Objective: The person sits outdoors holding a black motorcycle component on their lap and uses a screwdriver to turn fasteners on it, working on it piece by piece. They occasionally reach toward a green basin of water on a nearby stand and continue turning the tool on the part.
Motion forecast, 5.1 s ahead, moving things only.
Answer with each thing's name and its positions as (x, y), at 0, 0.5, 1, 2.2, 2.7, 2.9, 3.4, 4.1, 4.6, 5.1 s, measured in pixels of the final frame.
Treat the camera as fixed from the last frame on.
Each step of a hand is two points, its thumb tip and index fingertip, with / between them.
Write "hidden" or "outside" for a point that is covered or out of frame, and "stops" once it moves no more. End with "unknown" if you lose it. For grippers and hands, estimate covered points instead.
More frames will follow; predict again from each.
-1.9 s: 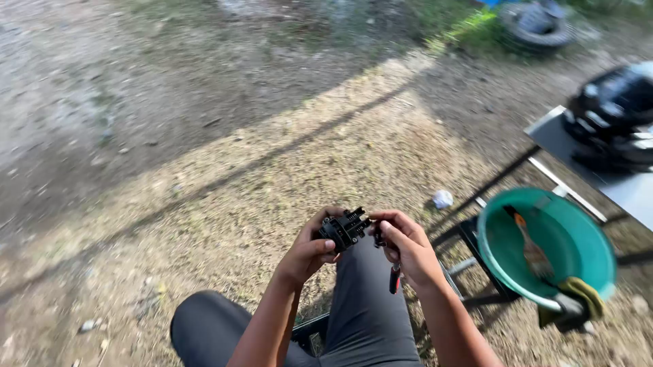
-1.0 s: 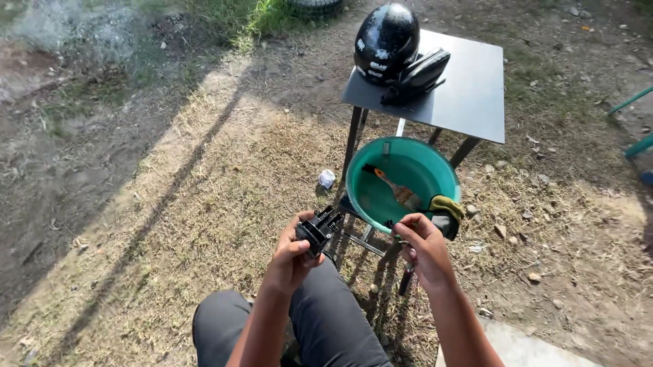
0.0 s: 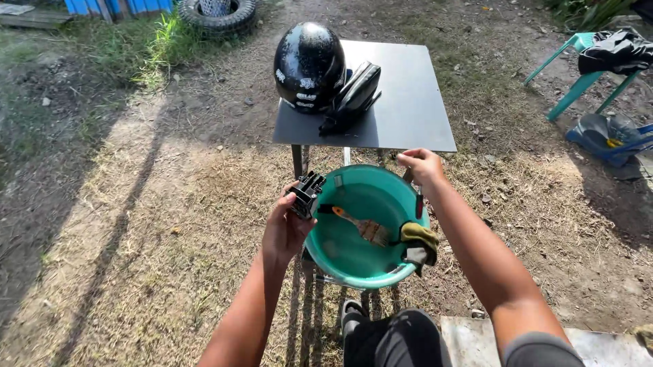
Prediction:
black motorcycle component: (305, 195) (306, 184) (231, 268) outside outside outside outside outside outside outside
ratchet screwdriver with red and black handle: (419, 203) (386, 177) (320, 267) outside outside outside outside outside outside outside
small black plastic piece: (394, 157) (362, 139) (272, 137) hidden hidden hidden hidden hidden hidden hidden
left hand: (291, 195)/(298, 181) (294, 184)/(300, 173) (220, 284)/(221, 254) outside outside outside outside outside outside outside
right hand: (398, 155)/(401, 155) (369, 136)/(376, 140) (278, 237)/(277, 239) outside outside outside outside outside outside outside

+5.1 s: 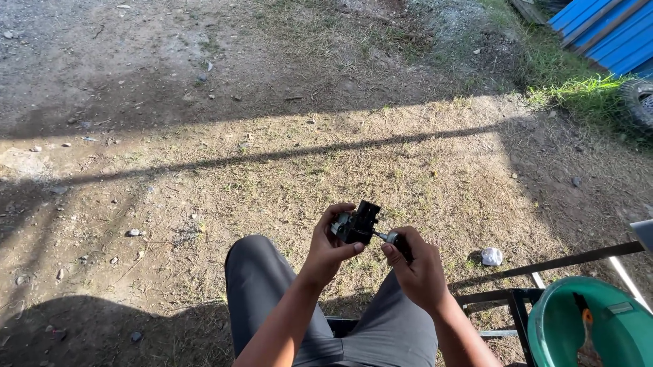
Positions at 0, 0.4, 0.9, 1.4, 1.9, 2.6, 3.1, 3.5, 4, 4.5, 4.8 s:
black motorcycle component: (357, 224) (359, 225) (367, 228) (363, 228) (359, 233) (357, 229) (354, 244) (348, 227) (356, 232) (356, 232) (362, 232)
ratchet screwdriver with red and black handle: (400, 245) (398, 243) (401, 248) (398, 246) (395, 250) (393, 246) (392, 262) (391, 250) (383, 253) (387, 249) (394, 247)
left hand: (362, 249)/(352, 207) (366, 248)/(356, 209) (373, 253)/(363, 216) (372, 253)/(362, 219) (356, 260)/(356, 223) (358, 238)/(355, 223) (352, 213)/(359, 229) (361, 236)/(346, 222) (348, 213)/(353, 223) (357, 218)/(355, 222) (362, 211)/(362, 223)
right hand: (384, 246)/(388, 239) (383, 243)/(390, 241) (391, 250)/(400, 248) (386, 250)/(399, 244) (383, 251)/(391, 256) (381, 246)/(390, 249) (368, 269)/(384, 256) (380, 224)/(380, 243) (368, 262)/(382, 254) (378, 242)/(384, 244) (379, 255)/(385, 250)

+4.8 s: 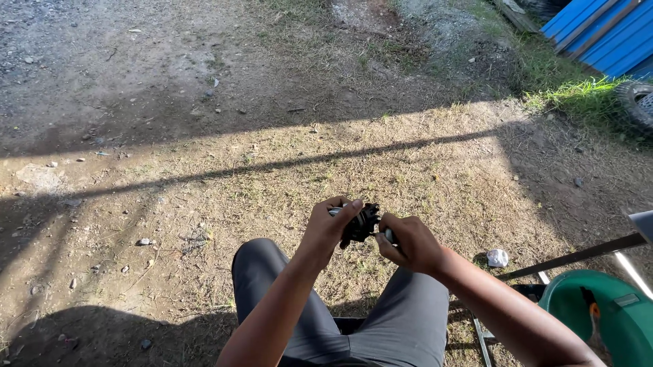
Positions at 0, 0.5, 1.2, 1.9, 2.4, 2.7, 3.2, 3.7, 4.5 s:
black motorcycle component: (359, 223) (359, 222) (378, 236) (343, 224) (349, 231) (356, 235) (351, 227) (345, 225) (346, 232)
ratchet screwdriver with red and black handle: (391, 238) (395, 249) (398, 263) (375, 226) (383, 237) (389, 247) (386, 235) (378, 229) (377, 248)
left hand: (359, 202)/(360, 215) (374, 222)/(359, 219) (395, 259)/(373, 229) (352, 225)/(339, 219) (341, 215)/(341, 221) (348, 214)/(352, 222) (354, 221)/(345, 221) (354, 225)/(340, 219) (341, 215)/(340, 222)
right hand: (377, 246)/(382, 240) (389, 223)/(385, 236) (394, 223)/(387, 234) (363, 239)/(370, 234) (372, 236)/(375, 238) (373, 252)/(384, 244) (376, 230)/(377, 237) (361, 233)/(365, 239) (364, 256)/(376, 253)

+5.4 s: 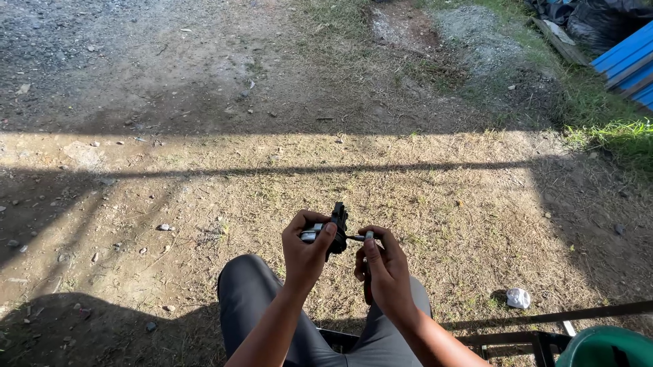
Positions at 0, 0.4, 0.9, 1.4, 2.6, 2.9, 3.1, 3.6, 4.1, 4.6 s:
black motorcycle component: (333, 229) (338, 232) (340, 234) (341, 237) (342, 241) (339, 249) (340, 244) (341, 242) (342, 239) (336, 235)
ratchet screwdriver with red and black handle: (367, 255) (374, 252) (377, 249) (377, 251) (379, 258) (393, 252) (368, 260) (374, 273) (374, 273) (371, 268)
left hand: (333, 224)/(327, 224) (337, 228)/(333, 226) (339, 228)/(334, 228) (340, 230)/(336, 231) (342, 230)/(339, 233) (334, 222)/(336, 238) (337, 226)/(336, 234) (341, 229)/(337, 236) (340, 229)/(337, 232) (326, 226)/(327, 228)
right hand: (370, 241)/(360, 234) (362, 243)/(360, 230) (362, 247)/(361, 237) (364, 248)/(367, 234) (368, 257)/(366, 249) (361, 281)/(356, 268) (358, 270)/(354, 258) (363, 258)/(358, 248) (378, 246)/(364, 248) (373, 262)/(361, 234)

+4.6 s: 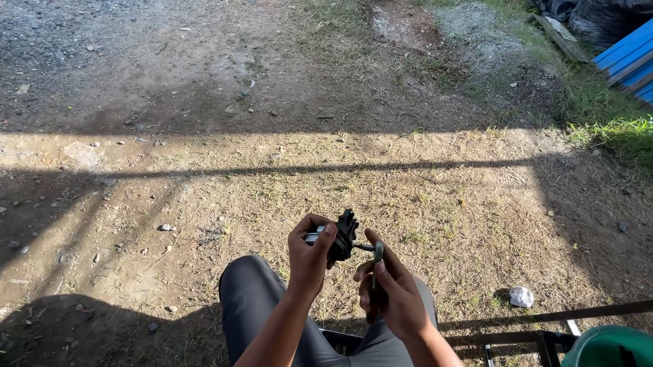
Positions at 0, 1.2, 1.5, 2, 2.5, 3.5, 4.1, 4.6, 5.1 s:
black motorcycle component: (341, 236) (345, 242) (346, 240) (345, 237) (348, 243) (356, 252) (345, 245) (355, 263) (352, 263)
ratchet screwdriver with red and black handle: (377, 269) (384, 264) (388, 254) (386, 272) (385, 261) (391, 265) (393, 253) (382, 256) (390, 243)
left hand: (331, 227)/(332, 229) (334, 215)/(341, 232) (336, 219)/(340, 231) (339, 221)/(337, 229) (338, 220)/(341, 233) (349, 225)/(355, 240) (344, 229)/(341, 236) (366, 252)/(364, 252) (364, 257)/(358, 250)
right hand: (379, 264)/(366, 235) (382, 262)/(372, 240) (382, 263)/(371, 241) (384, 259)/(372, 244) (365, 268)/(368, 250) (375, 271)/(374, 258) (397, 236)/(379, 233) (383, 237)/(369, 234) (367, 244)/(366, 239)

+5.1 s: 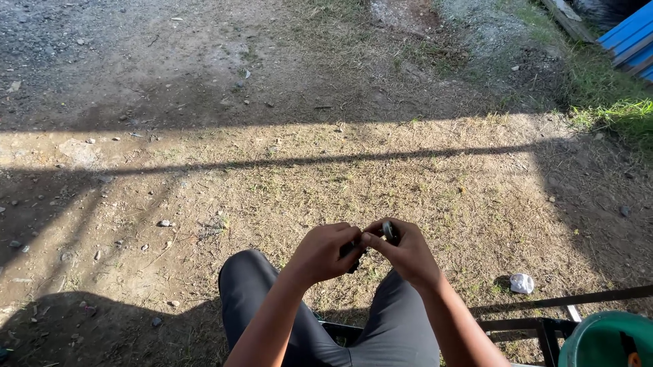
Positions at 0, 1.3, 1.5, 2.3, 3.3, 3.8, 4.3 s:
black motorcycle component: (352, 254) (342, 234) (342, 235) (348, 235) stops
ratchet screwdriver with red and black handle: (390, 233) (382, 243) (382, 245) (389, 240) (390, 249) (390, 250) (384, 260)
left hand: (363, 248)/(357, 241) (314, 208)/(341, 224) (314, 208)/(339, 223) (319, 206)/(345, 223) stops
right hand: (367, 235)/(366, 229) (366, 244)/(363, 232) (369, 247)/(363, 236) (361, 247)/(374, 236) (371, 250)/(368, 239) (374, 250)/(367, 239) (386, 256)/(366, 243)

